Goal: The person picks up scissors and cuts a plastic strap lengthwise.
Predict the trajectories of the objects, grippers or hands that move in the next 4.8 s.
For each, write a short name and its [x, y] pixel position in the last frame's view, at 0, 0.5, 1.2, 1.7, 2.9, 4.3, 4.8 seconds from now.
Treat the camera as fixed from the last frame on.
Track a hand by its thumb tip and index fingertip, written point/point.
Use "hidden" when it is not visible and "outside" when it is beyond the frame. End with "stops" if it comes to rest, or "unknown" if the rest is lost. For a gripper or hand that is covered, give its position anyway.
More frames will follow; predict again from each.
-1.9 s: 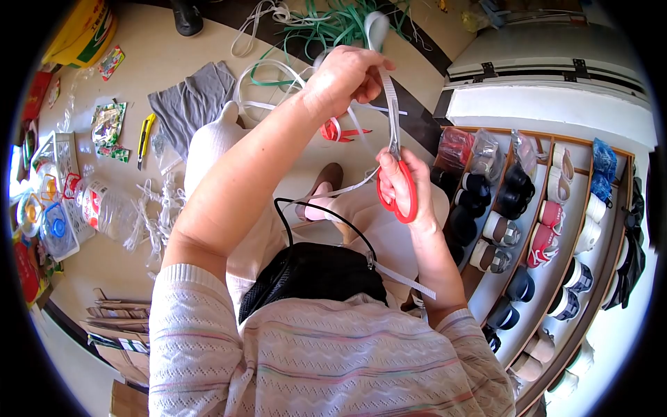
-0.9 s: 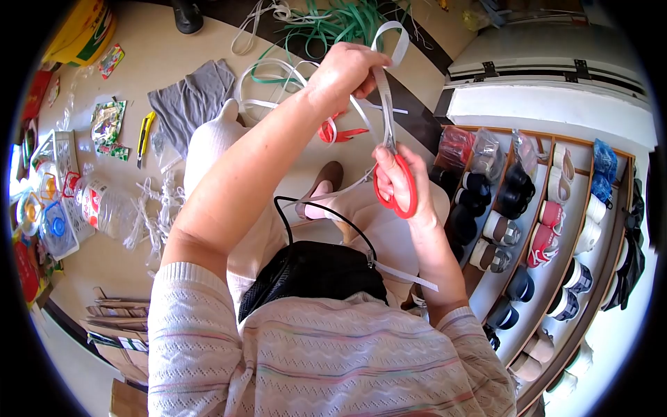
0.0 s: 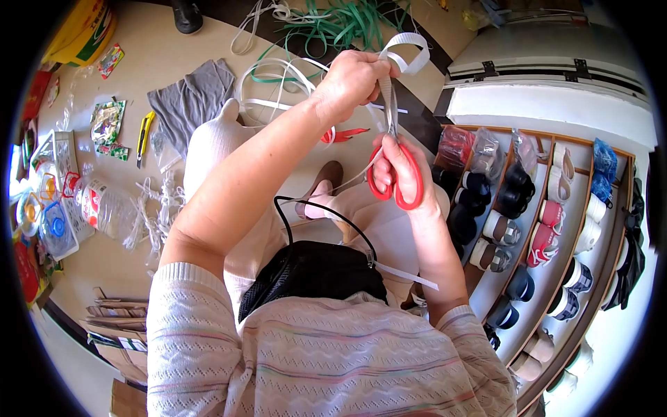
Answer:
left hand: [390, 67]/[395, 79] [380, 57]/[384, 69] [393, 65]/[398, 79] [393, 62]/[398, 77] [387, 60]/[391, 76] [390, 71]/[390, 82] [387, 66]/[388, 74]
right hand: [387, 138]/[377, 150] [381, 149]/[372, 159] [391, 138]/[375, 146] [374, 136]/[379, 137] [386, 150]/[378, 155] [386, 149]/[382, 164] [387, 150]/[375, 156]

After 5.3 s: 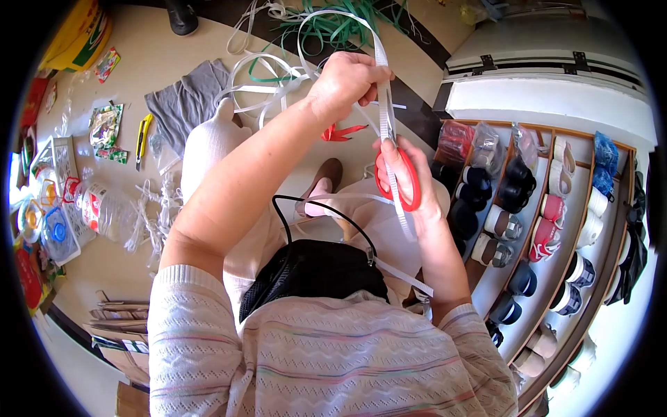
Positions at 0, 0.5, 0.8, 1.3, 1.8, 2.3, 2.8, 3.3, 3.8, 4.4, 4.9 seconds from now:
red-handled scissors: [395, 152] [393, 150] [389, 157] [392, 150] [393, 147] [398, 143] [396, 139] [397, 136] [396, 137] stops
left hand: [390, 74]/[389, 82] [388, 66]/[382, 75] [379, 53]/[377, 62] [387, 63]/[381, 73] [386, 57]/[380, 66] [391, 61]/[385, 73] [388, 57]/[383, 67] [387, 57]/[391, 67] [385, 56]/[388, 67] [384, 57]/[384, 66] [381, 53]/[383, 63]
right hand: [386, 140]/[379, 155] [381, 140]/[373, 152] [376, 149]/[370, 159] [379, 139]/[379, 157] [377, 137]/[376, 151] [380, 134]/[379, 144] [380, 129]/[376, 137] [381, 126]/[378, 136] [379, 130]/[379, 139] stops

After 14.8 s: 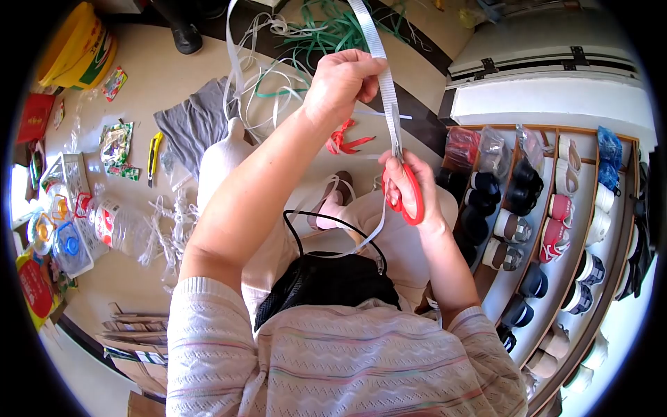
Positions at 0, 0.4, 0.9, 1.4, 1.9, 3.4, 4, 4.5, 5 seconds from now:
left hand: [383, 61]/[379, 68] [386, 66]/[379, 71] [380, 56]/[375, 66] [387, 66]/[380, 76] [385, 62]/[376, 72] [387, 66]/[378, 78] [386, 66]/[375, 77] [381, 60]/[373, 73] [391, 72]/[378, 85]

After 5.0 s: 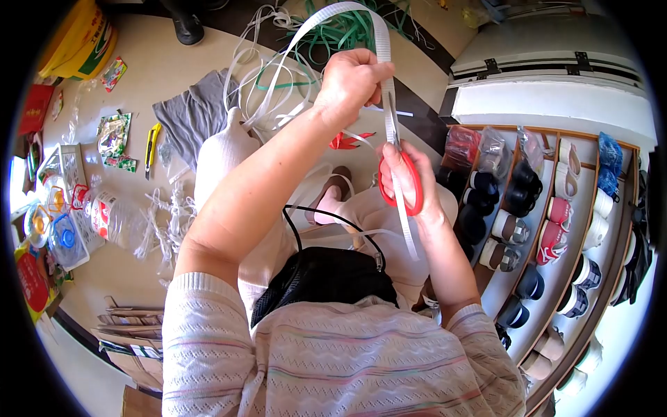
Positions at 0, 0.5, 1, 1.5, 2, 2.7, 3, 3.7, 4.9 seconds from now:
left hand: [397, 68]/[384, 80] [395, 66]/[384, 78] [392, 60]/[381, 74] [398, 60]/[385, 76] [396, 51]/[381, 66] [402, 70]/[388, 84] [396, 58]/[381, 71] [399, 67]/[384, 77] [394, 57]/[385, 69]

